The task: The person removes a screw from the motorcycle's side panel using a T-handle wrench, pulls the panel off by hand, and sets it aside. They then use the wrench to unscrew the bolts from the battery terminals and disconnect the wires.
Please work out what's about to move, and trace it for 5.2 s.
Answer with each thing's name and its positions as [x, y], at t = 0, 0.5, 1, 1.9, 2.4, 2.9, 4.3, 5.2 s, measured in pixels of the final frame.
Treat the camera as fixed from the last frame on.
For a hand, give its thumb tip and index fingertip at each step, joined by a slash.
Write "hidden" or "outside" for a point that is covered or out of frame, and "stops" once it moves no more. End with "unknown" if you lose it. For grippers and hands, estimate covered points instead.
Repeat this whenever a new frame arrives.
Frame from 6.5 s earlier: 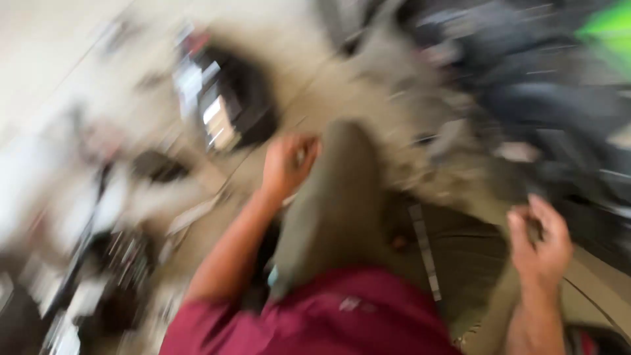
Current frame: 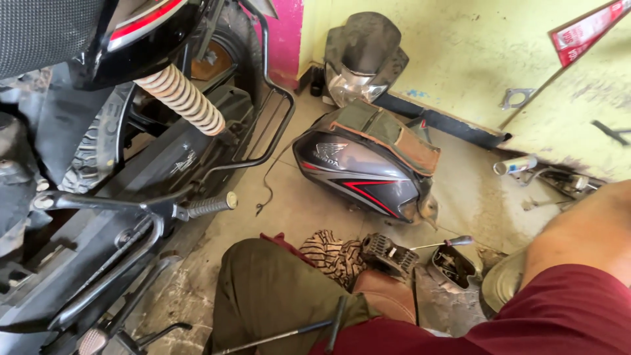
T-handle wrench with blue grip: hidden hidden [162, 320] outside outside outside outside outside

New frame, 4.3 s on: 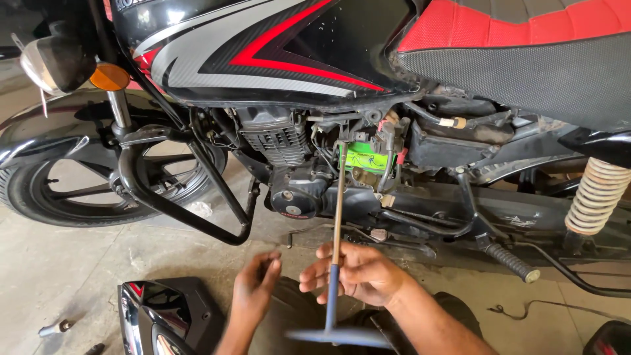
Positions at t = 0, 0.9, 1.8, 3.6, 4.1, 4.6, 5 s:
T-handle wrench with blue grip: [335, 258] [343, 282] [395, 293] hidden hidden hidden [361, 267]
left hand: [276, 263]/[276, 255] [353, 145]/[342, 146] [352, 141]/[342, 140] [344, 139]/[337, 142] [352, 145]/[335, 135] [347, 142]/[342, 133] [348, 140]/[348, 135]
right hand: [343, 266]/[322, 254] [337, 322]/[336, 310] [389, 335]/[385, 328] unknown

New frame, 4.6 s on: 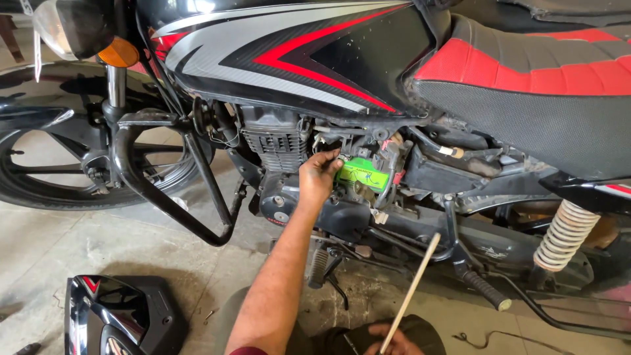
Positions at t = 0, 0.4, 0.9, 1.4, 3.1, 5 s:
T-handle wrench with blue grip: hidden [341, 283] [346, 270] [345, 269] [353, 256] hidden

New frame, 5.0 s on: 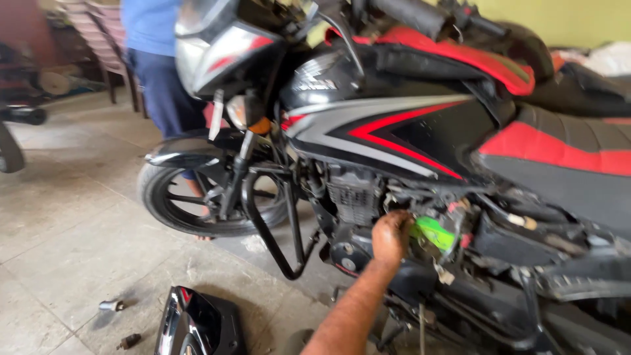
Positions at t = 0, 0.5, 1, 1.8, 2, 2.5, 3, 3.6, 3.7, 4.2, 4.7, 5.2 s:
T-handle wrench with blue grip: hidden hidden [406, 348] [410, 327] [406, 319] [376, 300] [376, 305] [378, 308] [377, 308] [372, 306] [373, 294] [387, 313]
left hand: [409, 219]/[408, 216] [412, 229]/[414, 220] [412, 228]/[413, 219] [410, 230]/[413, 220] [408, 235]/[408, 221] unknown

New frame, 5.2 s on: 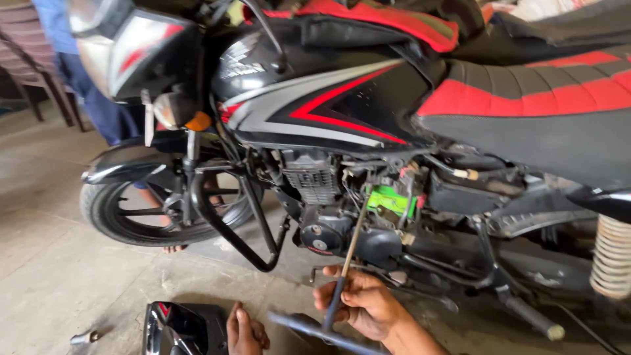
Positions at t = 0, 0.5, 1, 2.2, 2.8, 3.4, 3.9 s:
T-handle wrench with blue grip: [345, 271] [356, 272] [358, 278] [357, 281] [355, 285] [364, 308] [379, 316]
left hand: [239, 313]/[240, 305] [332, 234]/[333, 232] [361, 194]/[364, 190] [368, 202]/[363, 190] [365, 204]/[361, 188] [369, 192]/[361, 190] [356, 190]/[352, 192]
right hand: [346, 287]/[327, 275] [359, 288]/[345, 280] [359, 286]/[343, 276] [361, 291]/[345, 276] [359, 291]/[343, 278] [362, 341]/[357, 328] outside

